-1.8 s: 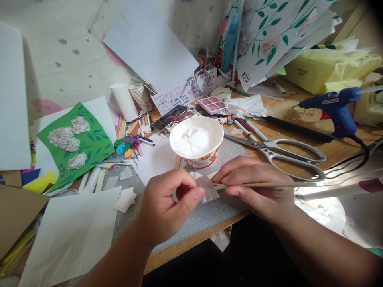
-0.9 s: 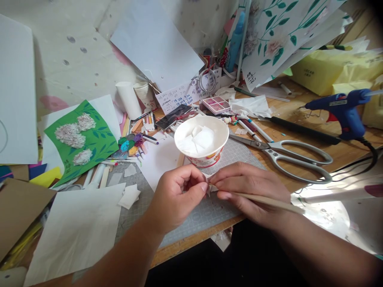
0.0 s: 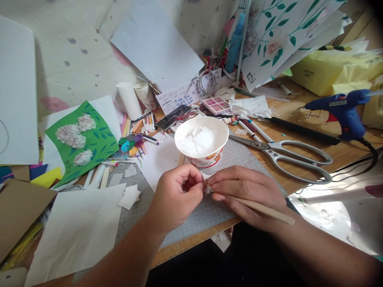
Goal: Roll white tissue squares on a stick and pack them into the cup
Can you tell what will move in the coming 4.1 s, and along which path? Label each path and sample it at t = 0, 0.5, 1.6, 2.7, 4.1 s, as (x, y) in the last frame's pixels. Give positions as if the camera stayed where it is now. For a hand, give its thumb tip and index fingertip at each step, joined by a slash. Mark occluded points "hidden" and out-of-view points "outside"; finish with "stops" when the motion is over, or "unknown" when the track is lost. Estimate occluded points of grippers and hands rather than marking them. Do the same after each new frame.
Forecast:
flat wooden stick: (254, 206) (254, 175) (266, 186) (261, 201) (284, 150)
white tissue square: (208, 187) (206, 179) (217, 181) (211, 181) (186, 161)
left hand: (204, 185)/(202, 188) (199, 184)/(195, 186) (209, 176)/(211, 185) (205, 180)/(209, 188) (178, 166)/(177, 171)
right hand: (217, 198)/(211, 196) (227, 177)/(224, 177) (230, 184)/(224, 183) (220, 190)/(214, 190) (239, 151)/(239, 147)

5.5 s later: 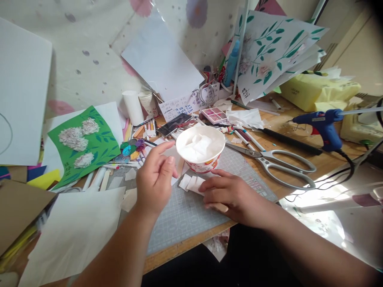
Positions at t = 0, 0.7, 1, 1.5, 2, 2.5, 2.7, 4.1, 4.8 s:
flat wooden stick: (219, 206) (242, 166) (243, 166) (246, 167) (247, 176) (247, 177) (247, 179) (249, 186) (250, 196)
white tissue square: (196, 185) (210, 179) (209, 181) (212, 180) (209, 182) (208, 178) (209, 178) (210, 187) (208, 186)
left hand: (173, 156)/(176, 144) (205, 186)/(200, 187) (205, 187)/(201, 185) (207, 187)/(202, 179) (205, 182)/(207, 179) (201, 175)/(204, 171) (202, 176)/(200, 173) (206, 185)/(202, 181) (209, 182)/(207, 186)
right hand: (206, 205)/(208, 210) (224, 175)/(224, 175) (225, 175)/(225, 176) (228, 175)/(228, 175) (224, 184)/(224, 183) (223, 184)/(222, 185) (222, 185)/(220, 186) (221, 188)/(217, 186) (221, 198)/(216, 201)

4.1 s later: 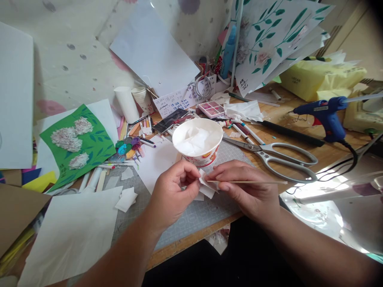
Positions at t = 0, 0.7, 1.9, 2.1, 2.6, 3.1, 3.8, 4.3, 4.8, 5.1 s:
flat wooden stick: (247, 183) (248, 193) (243, 176) (243, 177) (241, 176) (240, 175) (244, 180) stops
left hand: (202, 182)/(198, 179) (206, 180)/(204, 183) (197, 178)/(204, 181) (199, 180)/(201, 182) (202, 183)/(205, 184) (202, 183)/(206, 186) (204, 182)/(203, 184) (205, 183)/(205, 188) stops
right hand: (218, 185)/(212, 184) (217, 196)/(212, 199) (221, 182)/(221, 182) (220, 183)/(219, 182) (221, 183)/(220, 180) (220, 180)/(220, 180) (218, 185)/(215, 184) (223, 184)/(222, 181) (222, 187)/(221, 185) (221, 187)/(219, 185)

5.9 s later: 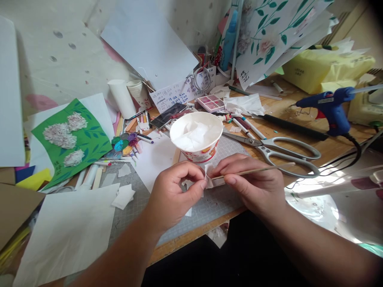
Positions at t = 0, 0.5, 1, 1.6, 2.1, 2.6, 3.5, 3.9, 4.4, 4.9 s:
flat wooden stick: (248, 171) (258, 147) (257, 158) (256, 179) (255, 190) (255, 183) (260, 158) (256, 166) (251, 165) (247, 170)
white tissue square: (209, 176) (218, 162) (212, 171) (208, 173) (207, 173) (208, 176) (213, 163) (211, 175) (206, 171) (208, 178)
thin white tissue ply: hidden (183, 147) (180, 137) (180, 137) (180, 137) (180, 137) hidden hidden hidden hidden
left hand: (203, 180)/(203, 185) (179, 155)/(177, 161) (193, 171)/(195, 178) (207, 179)/(207, 181) (204, 179)/(203, 184) (204, 179)/(205, 185) (178, 150)/(177, 144) (207, 182)/(208, 186) (203, 176)/(201, 181) (204, 177)/(202, 182)
right hand: (223, 179)/(221, 178) (242, 151)/(244, 158) (232, 165)/(232, 166) (222, 180)/(217, 180) (219, 185)/(210, 184) (219, 182)/(213, 182) (232, 160)/(233, 159) (226, 172)/(226, 170) (227, 175)/(227, 173) (224, 177)/(224, 174)

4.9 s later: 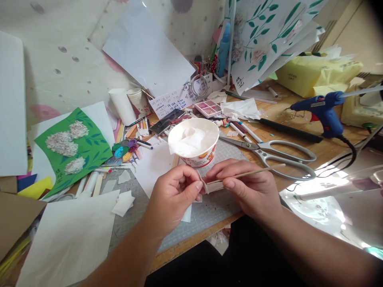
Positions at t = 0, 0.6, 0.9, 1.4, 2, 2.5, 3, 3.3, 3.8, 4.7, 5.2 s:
right hand: (220, 182)/(219, 180) (220, 185)/(218, 180) (220, 184)/(218, 179) (217, 185)/(215, 182) (217, 184)/(214, 181) (215, 187)/(212, 184) (214, 189)/(210, 185) (214, 187)/(212, 184) (216, 187)/(212, 184) (214, 186)/(210, 186) (214, 189)/(209, 186)

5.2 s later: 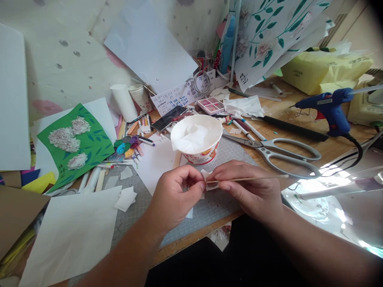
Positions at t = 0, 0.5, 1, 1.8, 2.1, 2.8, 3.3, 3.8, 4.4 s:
flat wooden stick: (245, 179) (247, 178) (245, 186) (250, 193) (249, 194) (268, 150) (260, 122) (273, 140) (232, 177)
white tissue square: (209, 180) (209, 181) (206, 178) (205, 175) (205, 178) (197, 170) (179, 156) (182, 141) (190, 144)
left hand: (205, 183)/(203, 186) (204, 183)/(203, 187) (205, 183)/(203, 188) (202, 180)/(203, 183) (200, 180)/(201, 185) (188, 175)/(185, 178) (173, 165)/(169, 168) (174, 136)/(174, 137) (193, 173)/(195, 180)
right hand: (218, 185)/(213, 182) (218, 183)/(214, 183) (215, 187)/(210, 186) (214, 187)/(208, 185) (214, 186)/(208, 184) (245, 154)/(244, 152) (230, 124)/(228, 126) (243, 139)/(239, 141) (218, 187)/(218, 189)

